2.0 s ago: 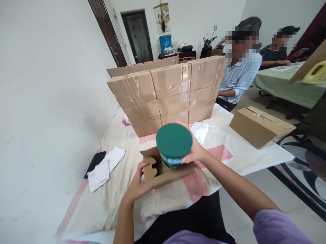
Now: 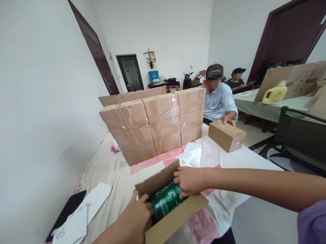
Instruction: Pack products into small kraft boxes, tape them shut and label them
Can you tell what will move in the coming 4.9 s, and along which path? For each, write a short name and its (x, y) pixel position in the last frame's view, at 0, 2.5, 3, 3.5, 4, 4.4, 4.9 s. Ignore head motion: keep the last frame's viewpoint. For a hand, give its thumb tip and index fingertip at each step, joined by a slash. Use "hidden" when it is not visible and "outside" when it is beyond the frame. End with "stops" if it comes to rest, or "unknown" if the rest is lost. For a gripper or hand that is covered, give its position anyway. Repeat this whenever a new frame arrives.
small kraft box: (171, 207) (155, 203) (158, 206) (156, 200) (142, 166) (137, 171) (134, 172)
green can: (167, 201) (152, 216) hidden hidden hidden hidden hidden
right hand: (180, 199)/(187, 191) (171, 188)/(168, 196) (179, 174)/(169, 174) (168, 169)/(166, 180) (187, 151)/(187, 153) (184, 159)/(187, 163) (186, 156)/(193, 169)

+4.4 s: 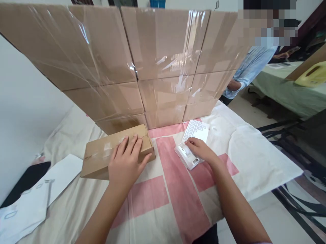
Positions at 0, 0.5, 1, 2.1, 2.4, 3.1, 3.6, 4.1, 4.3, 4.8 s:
left hand: (146, 152)/(141, 139) (198, 167)/(192, 150) (191, 165)/(186, 146) (185, 157)/(176, 138) (186, 159)/(176, 138) (186, 159)/(175, 138) stops
right hand: (185, 142)/(189, 148) (191, 141)/(195, 157) (182, 146)/(187, 156) (178, 144)/(188, 153) (182, 150)/(191, 158) (182, 159)/(188, 167) (182, 159)/(187, 168) (182, 160)/(185, 167) stops

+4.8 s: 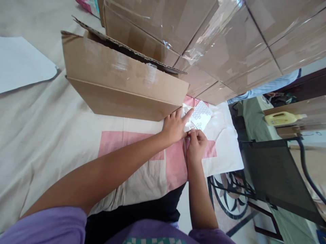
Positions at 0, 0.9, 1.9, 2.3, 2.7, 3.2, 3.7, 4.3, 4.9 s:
small kraft box: (125, 78) (125, 78) (114, 78) (147, 91) (139, 88) (141, 94) (143, 95) stops
piece of clear tape: hidden (200, 131) (186, 80) (175, 39) (127, 54) (128, 70) (139, 76) (144, 73) (140, 80)
left hand: (189, 129)/(191, 109) (198, 131)/(200, 122) unknown
right hand: (192, 130)/(189, 137) (206, 135)/(201, 134) (171, 103)/(190, 72) (179, 89)/(175, 83) (185, 98)/(169, 96) (188, 96)/(171, 94) (193, 95)/(171, 93) (188, 96)/(173, 92) (189, 97)/(173, 90)

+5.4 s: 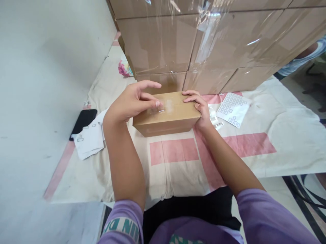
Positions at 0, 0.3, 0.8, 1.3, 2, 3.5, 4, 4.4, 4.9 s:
left hand: (162, 105)/(162, 89) (164, 105)/(162, 86) (167, 103)/(165, 87) (162, 101)/(160, 87) (158, 105)/(156, 87) (155, 85)/(156, 88) (157, 82)/(158, 91) (163, 98)/(162, 94) (165, 113)/(169, 94)

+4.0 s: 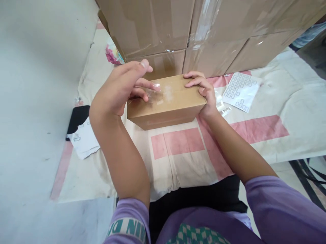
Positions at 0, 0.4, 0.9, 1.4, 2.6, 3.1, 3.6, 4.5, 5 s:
small kraft box: (166, 102) (167, 100) (168, 103) (168, 101) (167, 104) (154, 101) stops
sheet of small labels: (242, 91) (242, 91) (242, 91) (242, 91) (242, 91) (246, 82) (228, 81) (214, 88) (214, 89)
piece of clear tape: (158, 89) (158, 90) (159, 91) (157, 86) (159, 90) (145, 94) stops
left hand: (149, 58)/(152, 72) (159, 81)/(157, 75) (163, 100)/(166, 75) (158, 88)/(159, 73) (162, 91)/(164, 81) (245, 133)/(245, 138) (221, 97)/(213, 98) (221, 102)/(224, 107) (225, 103)/(226, 109)
right hand: (200, 86)/(187, 87) (205, 87)/(187, 87) (205, 85)/(187, 88) (205, 84)/(187, 87) (206, 92)/(193, 86) (225, 95)/(235, 82) (236, 95)/(226, 89) (219, 105)/(215, 98) (228, 99)/(222, 99)

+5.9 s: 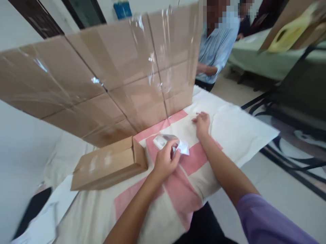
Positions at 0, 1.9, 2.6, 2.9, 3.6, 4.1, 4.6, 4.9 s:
sheet of small labels: (178, 145) (187, 126) (180, 130) stops
small white label: hidden (204, 115) (173, 126) (169, 128) (150, 146) (135, 160) (130, 168) (129, 167)
left hand: (178, 148)/(178, 140) (167, 131)/(168, 128) (173, 131)/(172, 123) (167, 129)/(170, 129) (155, 128)/(158, 125) (105, 140)/(104, 151) (104, 141)/(105, 151) (103, 141)/(107, 150)
right hand: (197, 116)/(200, 113) (209, 114)/(211, 113) (178, 127)/(178, 120) (174, 129)/(173, 121) (173, 125)/(176, 129) (134, 159)/(137, 161) (133, 169)/(129, 169) (134, 166)/(129, 166)

